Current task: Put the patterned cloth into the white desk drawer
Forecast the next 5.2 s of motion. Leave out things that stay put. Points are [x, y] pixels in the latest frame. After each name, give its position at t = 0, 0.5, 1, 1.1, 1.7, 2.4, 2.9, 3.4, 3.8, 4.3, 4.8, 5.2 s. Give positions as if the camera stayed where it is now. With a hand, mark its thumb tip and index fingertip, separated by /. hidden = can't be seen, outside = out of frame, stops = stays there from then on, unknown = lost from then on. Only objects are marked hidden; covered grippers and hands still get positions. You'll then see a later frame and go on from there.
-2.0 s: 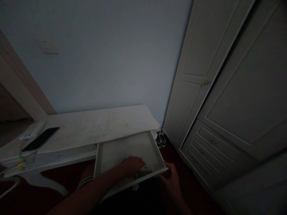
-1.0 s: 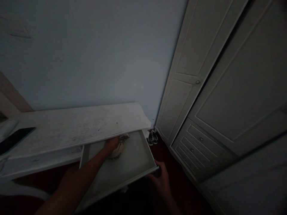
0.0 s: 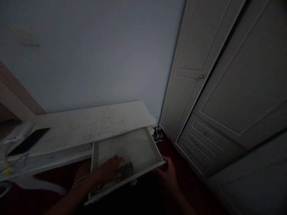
patterned cloth: [120, 172] [139, 170] [158, 167] [156, 166] [140, 172] [116, 180] [139, 169] [155, 163] [153, 164] [119, 180] [112, 180] [133, 174]
left hand: [115, 177]/[121, 159] [140, 170]/[143, 160] [156, 173]/[157, 161] [157, 171]/[156, 161] unknown

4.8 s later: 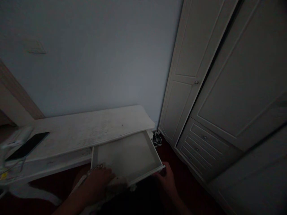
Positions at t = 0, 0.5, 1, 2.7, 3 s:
patterned cloth: [111, 186] [132, 180] [158, 168] hidden [78, 192]
left hand: [104, 187]/[114, 180] [132, 180]/[135, 173] [158, 167]/[156, 163] unknown
right hand: [154, 172]/[158, 166] [155, 172]/[158, 165] [156, 171]/[160, 160] [155, 171]/[159, 165] [156, 170]/[158, 164]

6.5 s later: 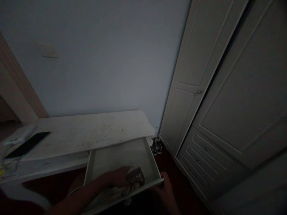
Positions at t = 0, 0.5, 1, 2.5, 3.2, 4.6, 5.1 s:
patterned cloth: [132, 176] [105, 184] [118, 176] [118, 159] [118, 172] [112, 160] [119, 173]
right hand: [151, 185]/[156, 179] [152, 184]/[155, 178] [152, 180]/[156, 163] [111, 154]/[115, 145] [116, 182]/[111, 168] [97, 173]/[98, 166] [123, 188]/[114, 187]

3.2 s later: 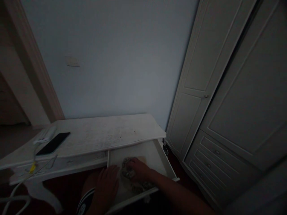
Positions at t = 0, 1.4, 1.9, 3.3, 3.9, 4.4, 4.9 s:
patterned cloth: [133, 173] [126, 161] [134, 174] [130, 169] [145, 158] [127, 161] [144, 167]
left hand: [115, 178]/[119, 169] [112, 179]/[116, 171] [111, 181]/[116, 176] unknown
right hand: [131, 182]/[126, 168] [113, 173]/[113, 166] [139, 188]/[130, 187] [130, 187]/[121, 184] [143, 159]/[138, 153] [121, 173]/[116, 168] [145, 176]/[138, 169]

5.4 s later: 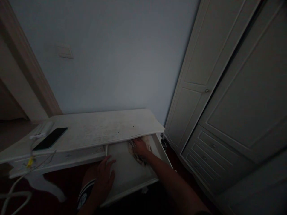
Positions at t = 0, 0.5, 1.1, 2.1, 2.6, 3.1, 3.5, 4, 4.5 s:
patterned cloth: [139, 150] [122, 156] [144, 153] [134, 159] [157, 149] [144, 162] [160, 151] [147, 165] [124, 161]
white desk drawer: [137, 165] [137, 164] [135, 159] [133, 150] stops
left hand: [111, 170]/[114, 162] [125, 196]/[129, 192] [124, 181]/[127, 178] [123, 161]/[124, 161] [128, 163]/[126, 159] [130, 163]/[126, 158] [129, 162]/[126, 160] [129, 162]/[126, 158] [123, 146]/[126, 154]
right hand: [135, 148]/[132, 140] [116, 167]/[111, 160] [150, 158]/[142, 149] [137, 164]/[131, 151] [160, 158]/[156, 146] [143, 160]/[150, 153] [165, 146]/[172, 146] [154, 153]/[153, 153] [116, 172]/[117, 160]

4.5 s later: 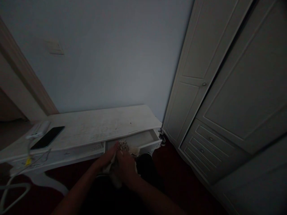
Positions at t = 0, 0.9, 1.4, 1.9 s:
patterned cloth: [122, 156] [109, 172] [124, 166] [121, 166]
left hand: [120, 143]/[124, 150] [124, 157]/[128, 151] stops
right hand: [115, 167]/[115, 156] [96, 179]/[94, 175] [119, 170]/[119, 163] [116, 171]/[116, 166]

